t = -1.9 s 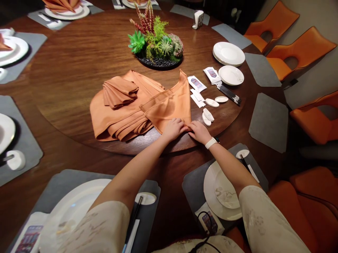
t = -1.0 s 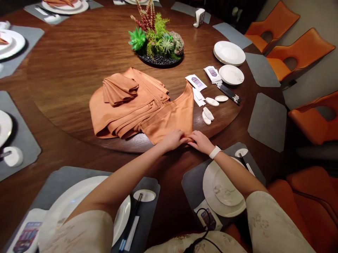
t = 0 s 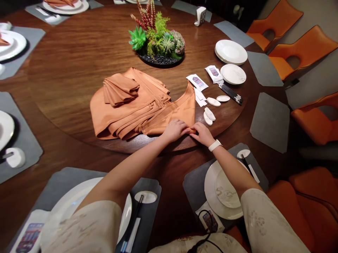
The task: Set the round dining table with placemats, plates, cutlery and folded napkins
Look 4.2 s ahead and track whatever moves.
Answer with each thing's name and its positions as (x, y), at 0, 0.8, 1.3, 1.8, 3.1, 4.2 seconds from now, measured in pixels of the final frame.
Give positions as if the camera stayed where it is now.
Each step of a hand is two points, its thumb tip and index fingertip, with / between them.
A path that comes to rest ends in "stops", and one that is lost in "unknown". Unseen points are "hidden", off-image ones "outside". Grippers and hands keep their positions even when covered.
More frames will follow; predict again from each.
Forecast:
orange cloth napkin: (174, 115) (176, 123) (178, 119) (181, 122) (185, 120) (183, 125)
left hand: (189, 131)/(187, 129) (190, 139)/(188, 137) (191, 133)/(189, 130) (192, 138)/(189, 134) (192, 129)/(189, 126) (187, 126)/(185, 125)
right hand: (189, 133)/(190, 131) (190, 140)/(191, 138) (190, 134)/(191, 132) (191, 139)/(191, 134) (191, 131)/(191, 127) (186, 132)/(185, 126)

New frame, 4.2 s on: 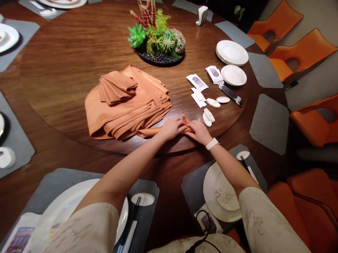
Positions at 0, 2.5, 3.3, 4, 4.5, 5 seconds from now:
orange cloth napkin: (182, 126) hidden hidden (189, 131) (189, 124) (189, 118)

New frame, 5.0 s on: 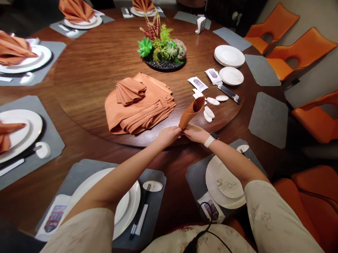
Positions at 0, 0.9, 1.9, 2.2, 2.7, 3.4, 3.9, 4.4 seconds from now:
orange cloth napkin: (191, 113) (186, 113) (173, 114) (183, 114) (185, 113) (205, 126) (232, 136) (263, 171)
left hand: (180, 134)/(181, 133) (178, 133)/(179, 135) (177, 133)/(176, 135) (179, 133)/(179, 134) (180, 132)/(181, 133) (192, 161)/(192, 159) (245, 217)/(236, 205) (279, 201)/(267, 188)
right hand: (182, 133)/(180, 134) (181, 131)/(180, 132) (181, 133)/(181, 134) (183, 133)/(183, 134) (185, 133)/(185, 134) (190, 164)/(193, 145) (237, 207)/(226, 172) (240, 193)/(243, 176)

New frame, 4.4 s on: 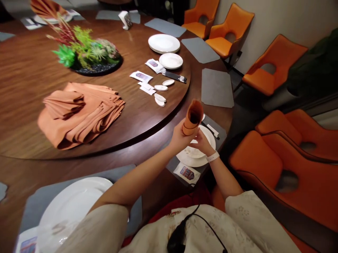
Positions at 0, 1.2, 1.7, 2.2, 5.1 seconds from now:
orange cloth napkin: (193, 118) (203, 138) (204, 134) (203, 135) (201, 135)
left hand: (199, 130)/(194, 127) (187, 135)/(187, 132) (207, 139)/(206, 133) (197, 118)/(194, 111) (210, 124)/(207, 112)
right hand: (187, 143)/(189, 131) (195, 146)/(199, 134) (193, 142)/(193, 137) (192, 144)/(193, 138) (193, 144)/(196, 139)

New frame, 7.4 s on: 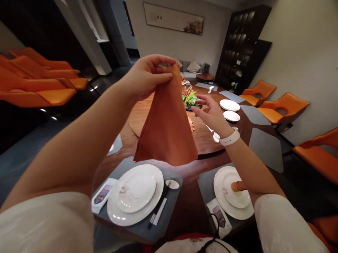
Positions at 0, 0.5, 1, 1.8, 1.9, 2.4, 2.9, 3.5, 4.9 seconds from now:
orange cloth napkin: (167, 123) (195, 147) (203, 147) (172, 139) (173, 138) (201, 141) (241, 155) (220, 161) (188, 158)
left hand: (175, 81)/(174, 68) (191, 111)/(183, 104) (199, 140)/(200, 126) (200, 105)/(199, 110) (204, 96)/(203, 102) (193, 125)/(189, 125) (224, 160)/(216, 154) (189, 154)/(192, 153) (181, 159)/(157, 146)
right hand: (191, 109)/(192, 99) (191, 96)/(192, 105) (203, 92)/(208, 101) (198, 108)/(190, 87) (193, 105)/(187, 85) (216, 76)/(240, 75) unknown

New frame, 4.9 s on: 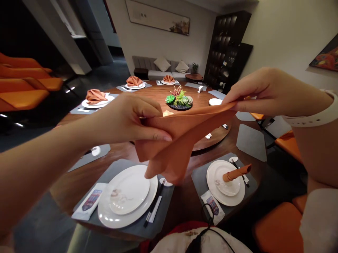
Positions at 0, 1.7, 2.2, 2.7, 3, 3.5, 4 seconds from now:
orange cloth napkin: (177, 141) (174, 123) (172, 84) (172, 134) (173, 127) (176, 134) (175, 134)
left hand: (171, 141)/(150, 135) (145, 90)/(147, 83) (147, 68)/(147, 71) (164, 148)/(157, 143) (163, 144)/(162, 138) (165, 154)/(166, 153) (167, 148)/(160, 144)
right hand: (227, 109)/(223, 113) (205, 92)/(205, 88) (196, 70)/(198, 77) (186, 147)/(189, 143) (189, 141)/(188, 136) (192, 151)/(193, 150) (191, 146)/(191, 143)

